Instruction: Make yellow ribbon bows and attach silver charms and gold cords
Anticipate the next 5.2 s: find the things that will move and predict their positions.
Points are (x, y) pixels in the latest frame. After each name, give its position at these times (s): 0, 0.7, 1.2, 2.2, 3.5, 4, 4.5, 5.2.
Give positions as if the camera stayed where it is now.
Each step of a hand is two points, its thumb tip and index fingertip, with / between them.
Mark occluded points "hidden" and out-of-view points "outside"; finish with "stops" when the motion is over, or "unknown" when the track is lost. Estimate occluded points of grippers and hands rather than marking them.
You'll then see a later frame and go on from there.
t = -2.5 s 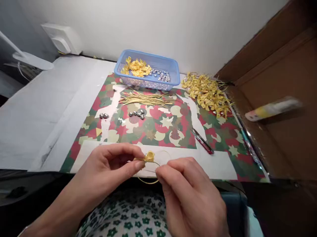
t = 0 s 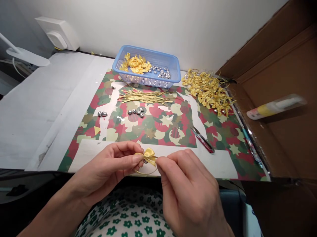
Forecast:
yellow ribbon bow with gold cord loop and charm: (148, 157) (148, 159) (148, 161) (149, 163) (145, 156) (134, 132) (140, 138) (147, 172)
sewing needle with yellow thread: (153, 161) (150, 165) (150, 166) (155, 161) (154, 163) (137, 177) (112, 199) (139, 127)
left hand: (143, 155)/(142, 151) (144, 160)/(143, 158) (146, 164)/(144, 162) (149, 162)/(145, 163) (140, 157)/(138, 158) (132, 136)/(129, 137) (139, 139)/(134, 143) (145, 172)/(139, 172)
right hand: (169, 167)/(155, 168) (161, 167)/(151, 172) (164, 166)/(152, 173) (165, 159)/(154, 159) (159, 164)/(154, 181) unknown

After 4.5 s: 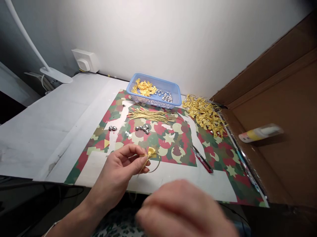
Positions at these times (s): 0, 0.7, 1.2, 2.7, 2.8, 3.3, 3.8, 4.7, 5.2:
yellow ribbon bow with gold cord loop and charm: (151, 153) (158, 186) (160, 198) (159, 181) (160, 181) (162, 183) stops
sewing needle with yellow thread: (138, 204) (154, 145) (200, 109) (166, 177) hidden hidden hidden hidden hidden
left hand: (150, 155)/(145, 158) (156, 186)/(151, 186) (158, 199)/(156, 195) (159, 191)/(162, 184) (157, 183)/(162, 187) (155, 180)/(160, 190) (158, 180)/(160, 192) (162, 176)/(160, 186) (164, 182)/(165, 185)
right hand: (164, 189)/(151, 191) (153, 142)/(159, 150) (204, 96)/(208, 103) (165, 178)/(165, 186) (165, 178)/(164, 187) (166, 179)/(165, 190) (166, 179)/(167, 189) (167, 178)/(169, 189) (171, 180)/(172, 192)

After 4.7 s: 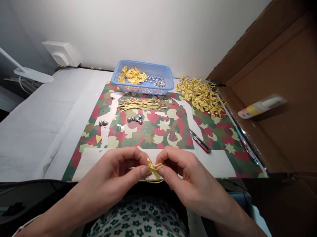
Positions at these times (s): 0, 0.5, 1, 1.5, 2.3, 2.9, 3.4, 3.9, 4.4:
yellow ribbon bow with gold cord loop and charm: (153, 169) (154, 169) (152, 168) (149, 165) (146, 164) (148, 165) stops
sewing needle with yellow thread: hidden hidden (163, 163) (158, 162) (150, 160) (160, 159) (155, 163) (154, 164) hidden
left hand: (152, 163)/(151, 173) (153, 169)/(155, 172) (151, 163)/(153, 167) (150, 159)/(149, 163) (147, 161)/(145, 160) (145, 163)/(148, 166) (143, 163)/(152, 167) (148, 163)/(152, 168) (149, 165)/(156, 166)
right hand: (159, 164)/(161, 174) (162, 165)/(163, 177) (158, 165)/(157, 172) (161, 165)/(151, 166) (161, 164)/(146, 170) (153, 163)/(148, 164) (156, 162)/(150, 167) (157, 163)/(151, 170) (159, 162)/(152, 169)

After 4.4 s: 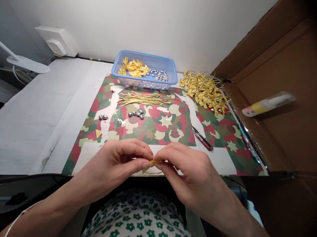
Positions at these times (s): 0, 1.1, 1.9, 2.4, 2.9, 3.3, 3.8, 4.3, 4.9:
yellow ribbon bow with gold cord loop and charm: (151, 163) (151, 158) (152, 158) (151, 159) (151, 158) (151, 157) (153, 158) stops
sewing needle with yellow thread: hidden (171, 165) (157, 161) (155, 164) (154, 164) (153, 165) (154, 165) (154, 163) (154, 162)
left hand: (151, 162)/(159, 163) (149, 158)/(151, 159) (150, 161)/(153, 159) (149, 157)/(151, 162) (149, 162)/(150, 160) (151, 161)/(150, 156) (152, 162)/(154, 158) (150, 159)/(153, 160) (147, 158)/(154, 161)
right hand: (162, 159)/(154, 166) (186, 165)/(173, 172) (169, 167)/(156, 160) (166, 170)/(156, 169) (164, 168)/(155, 170) (163, 168)/(153, 167) (163, 170)/(154, 173) (163, 168)/(155, 171) (161, 168)/(153, 168)

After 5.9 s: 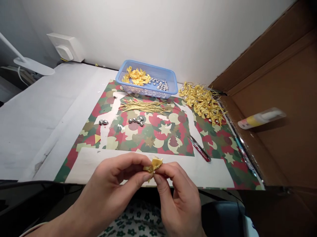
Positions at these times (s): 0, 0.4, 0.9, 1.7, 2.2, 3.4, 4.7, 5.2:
yellow ribbon bow with gold cord loop and charm: (154, 166) (155, 167) (149, 161) (154, 176) (154, 165) (145, 174) (153, 159) (146, 146)
sewing needle with yellow thread: hidden hidden hidden (213, 75) hidden (256, 54) hidden (183, 171)
left hand: (148, 171)/(154, 170) (150, 169)/(155, 175) (143, 156)/(151, 165) (145, 168)/(150, 184) (148, 164)/(150, 169) (145, 168)/(150, 154) (149, 152)/(147, 162) (148, 146)/(145, 153)
right hand: (160, 174)/(153, 173) (159, 171)/(158, 171) (159, 158)/(151, 161) (264, 43)/(230, 75) (161, 159)/(162, 167) (278, 40)/(269, 48) (153, 151)/(145, 154) (213, 176)/(204, 181)

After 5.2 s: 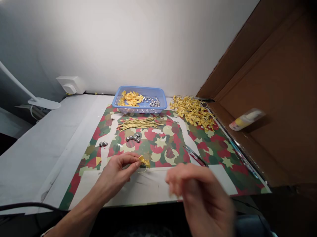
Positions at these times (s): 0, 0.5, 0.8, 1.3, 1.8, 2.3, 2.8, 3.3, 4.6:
yellow ribbon bow with gold cord loop and charm: (143, 161) (143, 157) (142, 162) (144, 167) (143, 171) (146, 174) (144, 170) (141, 173) (145, 173)
sewing needle with yellow thread: (167, 179) (152, 168) (147, 164) (149, 169) hidden hidden hidden hidden (166, 153)
left hand: (144, 161)/(144, 168) (146, 154)/(145, 165) (144, 162)/(146, 170) (142, 167)/(143, 172) (143, 172)/(140, 177) (146, 175)/(145, 177) (146, 172)/(144, 182) (143, 164)/(141, 175) (140, 170)/(136, 178)
right hand: (192, 180)/(182, 185) (163, 192)/(155, 194) (153, 165)/(144, 166) (157, 169)/(148, 171) (157, 172)/(148, 178) (157, 174)/(146, 178) (153, 173)/(143, 167) (156, 175)/(145, 180) (166, 150)/(167, 156)

